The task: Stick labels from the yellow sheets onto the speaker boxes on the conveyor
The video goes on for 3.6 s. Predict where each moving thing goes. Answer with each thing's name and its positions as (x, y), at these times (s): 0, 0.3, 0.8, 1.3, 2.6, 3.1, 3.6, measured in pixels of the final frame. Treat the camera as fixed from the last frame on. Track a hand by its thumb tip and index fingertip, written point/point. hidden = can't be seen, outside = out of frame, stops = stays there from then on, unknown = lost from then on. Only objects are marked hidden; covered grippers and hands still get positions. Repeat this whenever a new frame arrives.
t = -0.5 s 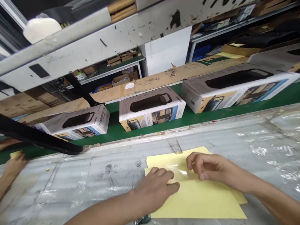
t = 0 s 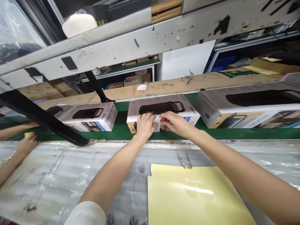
speaker box: (163, 112) (163, 112) (163, 112) (163, 112) (163, 112) (163, 112) (154, 116)
clear sticker: (158, 119) (156, 120) (152, 123) hidden hidden hidden hidden
left hand: (156, 121)/(156, 115) (156, 122)/(155, 116) (154, 124)/(152, 116) (149, 125)/(152, 118) (165, 190)/(173, 186) unknown
right hand: (162, 121)/(158, 119) (158, 119)/(153, 115) unknown

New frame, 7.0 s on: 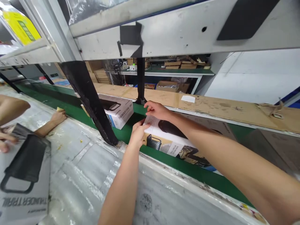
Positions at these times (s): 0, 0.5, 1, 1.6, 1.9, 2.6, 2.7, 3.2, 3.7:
speaker box: (187, 142) (186, 141) (183, 139) (181, 140) (182, 139) (179, 139) (179, 139) (176, 140) (175, 138)
left hand: (152, 124)/(151, 119) (150, 123)/(148, 118) (147, 123)/(146, 118) (149, 122)/(147, 118) (147, 122)/(146, 117) (145, 121)/(144, 117) (144, 121)/(143, 116) (143, 121)/(142, 116) (141, 120)/(141, 116)
right hand: (146, 114)/(145, 109) (148, 113)/(146, 108) (147, 108)/(142, 109) (142, 113)/(145, 113) (143, 115)/(145, 112) (142, 109)/(143, 108) (141, 112)/(142, 111) (138, 114)/(138, 113) (139, 113)/(138, 112)

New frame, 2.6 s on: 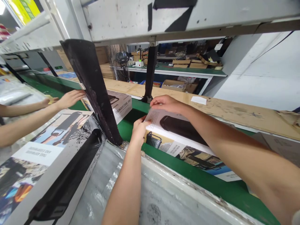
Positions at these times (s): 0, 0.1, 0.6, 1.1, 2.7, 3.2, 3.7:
speaker box: (190, 142) (190, 142) (187, 144) (186, 142) (167, 138) (185, 139) (185, 139)
left hand: (153, 121)/(152, 115) (153, 120)/(151, 115) (151, 120)/(150, 115) (149, 119)/(148, 114) (138, 119)/(135, 115) unknown
right hand: (151, 107)/(152, 105) (150, 111)/(150, 109) (145, 112)/(145, 111) (146, 111)/(145, 110) (142, 112)/(139, 115) unknown

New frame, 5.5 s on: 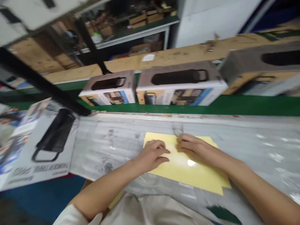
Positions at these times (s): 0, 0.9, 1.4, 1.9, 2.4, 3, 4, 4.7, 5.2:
speaker box: (109, 88) (109, 88) (109, 88) (102, 91) (116, 96) (116, 97) (105, 92) (98, 92) (98, 92)
speaker box: (180, 84) (180, 84) (180, 84) (180, 84) (180, 84) (180, 84) (157, 85) (205, 84) (194, 85)
left hand: (170, 160)/(171, 154) (170, 159)/(171, 153) (173, 162)/(172, 157) (111, 75)/(110, 71) (106, 77)/(109, 79) (104, 77)/(108, 79) (106, 70)/(105, 69) (164, 82)/(155, 74) (163, 133)/(169, 123)

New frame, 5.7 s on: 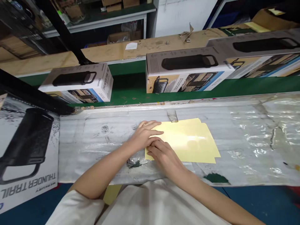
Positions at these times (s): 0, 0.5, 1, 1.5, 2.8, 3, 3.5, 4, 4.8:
speaker box: (77, 84) (77, 84) (77, 84) (77, 84) (65, 86) (62, 84) (62, 81) (61, 78) (61, 78)
yellow label sheet: (180, 142) (185, 140) (184, 140) (186, 141) (143, 128) (143, 128) (143, 128) (143, 128) (187, 139)
left hand: (159, 137)/(164, 135) (162, 135)/(166, 131) (161, 131)/(166, 130) (159, 135)/(166, 132) (90, 85)/(83, 77) (88, 84)/(81, 77) (88, 83)/(89, 80) (147, 122)/(150, 120) (160, 136)/(164, 138)
right hand: (150, 149)/(147, 152) (155, 147)/(152, 148) (156, 145)/(153, 148) (163, 147)/(167, 151) (87, 72)/(90, 73) (86, 73)/(90, 75) (90, 88)/(93, 90) (181, 139)/(175, 140) (170, 142)/(164, 147)

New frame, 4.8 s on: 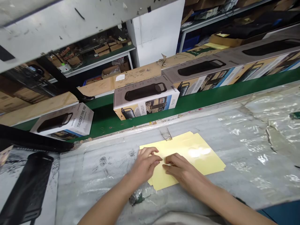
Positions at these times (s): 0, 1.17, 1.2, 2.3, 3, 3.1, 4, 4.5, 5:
speaker box: (145, 98) (145, 98) (145, 98) (136, 100) (131, 102) (131, 102) (131, 102) (129, 106) (126, 106)
clear sticker: hidden hidden hidden hidden hidden hidden (179, 152) (95, 104) (98, 106)
left hand: (158, 161)/(162, 162) (136, 109)/(134, 101) (135, 108)/(134, 101) (138, 111)/(135, 101) (166, 161)/(169, 153) (167, 162)/(169, 153) (168, 164)/(170, 155) (101, 107)/(101, 106) (100, 110)/(100, 107)
right hand: (169, 166)/(164, 172) (143, 107)/(138, 104) (141, 106)/(136, 104) (172, 145)/(170, 145) (178, 163)/(176, 168) (178, 163)/(174, 166) (182, 151)/(189, 156) (96, 103)/(98, 97) (97, 104)/(92, 101)

